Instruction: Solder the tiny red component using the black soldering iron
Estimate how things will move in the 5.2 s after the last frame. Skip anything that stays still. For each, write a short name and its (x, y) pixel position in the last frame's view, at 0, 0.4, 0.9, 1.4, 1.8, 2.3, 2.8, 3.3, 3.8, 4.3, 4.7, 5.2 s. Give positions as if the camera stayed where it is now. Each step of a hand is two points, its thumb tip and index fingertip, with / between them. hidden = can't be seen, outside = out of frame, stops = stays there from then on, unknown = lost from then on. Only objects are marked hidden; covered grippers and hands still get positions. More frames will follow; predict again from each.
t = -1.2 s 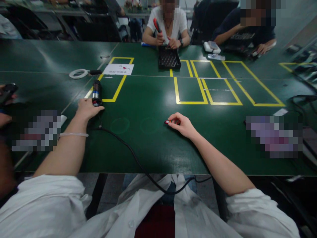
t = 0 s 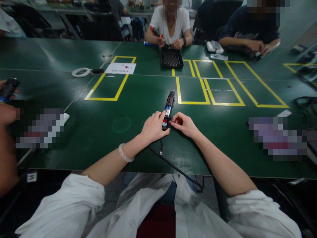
black corded soldering tool with blue label: (168, 110) (168, 110) (169, 109) (169, 108) (157, 103) (110, 89) (100, 87) stops
left hand: (168, 128)/(166, 113) (168, 128)/(166, 113) (170, 126)/(166, 112) (169, 123)/(166, 110) (156, 119)/(152, 106) (114, 101)/(104, 96) (101, 100)/(93, 92) (98, 98)/(93, 97) (154, 101)/(157, 102) (172, 122)/(174, 117) (171, 122)/(168, 123) (171, 123)/(168, 121)

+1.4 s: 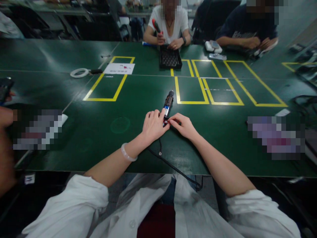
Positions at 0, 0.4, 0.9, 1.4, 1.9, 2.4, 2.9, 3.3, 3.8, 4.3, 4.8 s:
black corded soldering tool with blue label: (167, 108) (156, 103) (108, 90) (98, 88) stops
left hand: (168, 123)/(164, 110) (155, 119)/(151, 106) (112, 102)/(103, 96) (100, 101)/(91, 93) (97, 99)/(92, 97) (153, 101)/(155, 102) (170, 122)/(173, 117) (170, 122)/(167, 123) stops

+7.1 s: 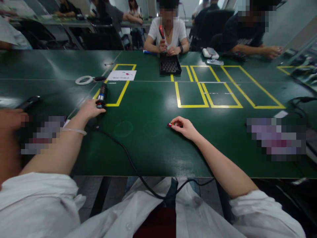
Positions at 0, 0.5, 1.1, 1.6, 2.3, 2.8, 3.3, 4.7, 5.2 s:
black corded soldering tool with blue label: (102, 95) (142, 105) (170, 113) (170, 113) (166, 108) (127, 97) (109, 92) (109, 95) (109, 95)
left hand: (106, 110)/(100, 104) (145, 121)/(141, 109) (168, 132)/(168, 119) (169, 132)/(168, 118) (163, 124)/(160, 111) (128, 110)/(123, 102) (113, 105)/(108, 99) (170, 119)/(171, 122) (173, 127)/(170, 124)
right hand: (171, 127)/(171, 125) (172, 127)/(172, 124) (174, 127)/(174, 126) (173, 126)/(172, 126) (176, 122)/(174, 124) (174, 124)/(173, 126) (174, 125)/(172, 127) (170, 128)/(171, 126) (172, 125)/(172, 124)

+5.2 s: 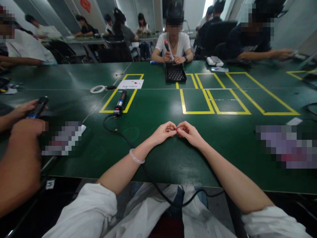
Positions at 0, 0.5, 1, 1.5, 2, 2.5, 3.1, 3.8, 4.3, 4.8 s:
black corded soldering tool with blue label: (120, 103) (120, 103) (120, 103) (120, 103) (120, 103) (120, 103) (120, 103) (122, 102) (128, 104) (162, 116)
left hand: (179, 133)/(176, 130) (176, 133)/(175, 129) (177, 132)/(174, 129) (178, 133)/(177, 129) (178, 131)/(176, 130) (177, 131)/(175, 131) (155, 111)/(156, 112) (126, 113)/(118, 108) (133, 115)/(127, 108) (164, 132)/(161, 118)

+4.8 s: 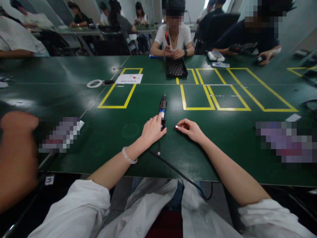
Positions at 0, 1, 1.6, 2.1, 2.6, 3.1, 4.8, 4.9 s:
black corded soldering tool with blue label: (162, 111) (173, 117) (174, 115) (170, 113) (144, 107) (133, 101) (121, 96) (121, 96)
left hand: (165, 128)/(161, 114) (173, 134)/(171, 119) (173, 131)/(170, 118) (166, 130)/(164, 117) (144, 118)/(139, 108) (134, 112)/(129, 104) unknown

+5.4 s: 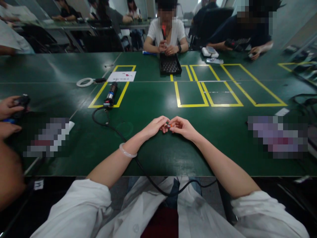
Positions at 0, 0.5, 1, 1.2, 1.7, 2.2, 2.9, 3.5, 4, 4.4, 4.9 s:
black corded soldering tool with blue label: (111, 95) (111, 95) (111, 95) (111, 95) (111, 95) (111, 94) (156, 109) (171, 116) (171, 116) (171, 116) (160, 111)
left hand: (169, 119)/(170, 123) (172, 126)/(170, 125) (171, 127)/(169, 124) (171, 126)/(169, 124) (137, 106)/(134, 100) (113, 107)/(109, 100) (157, 125)/(156, 113) (168, 133)/(169, 118) (170, 132)/(169, 118) (171, 130)/(168, 116) (157, 125)/(155, 113)

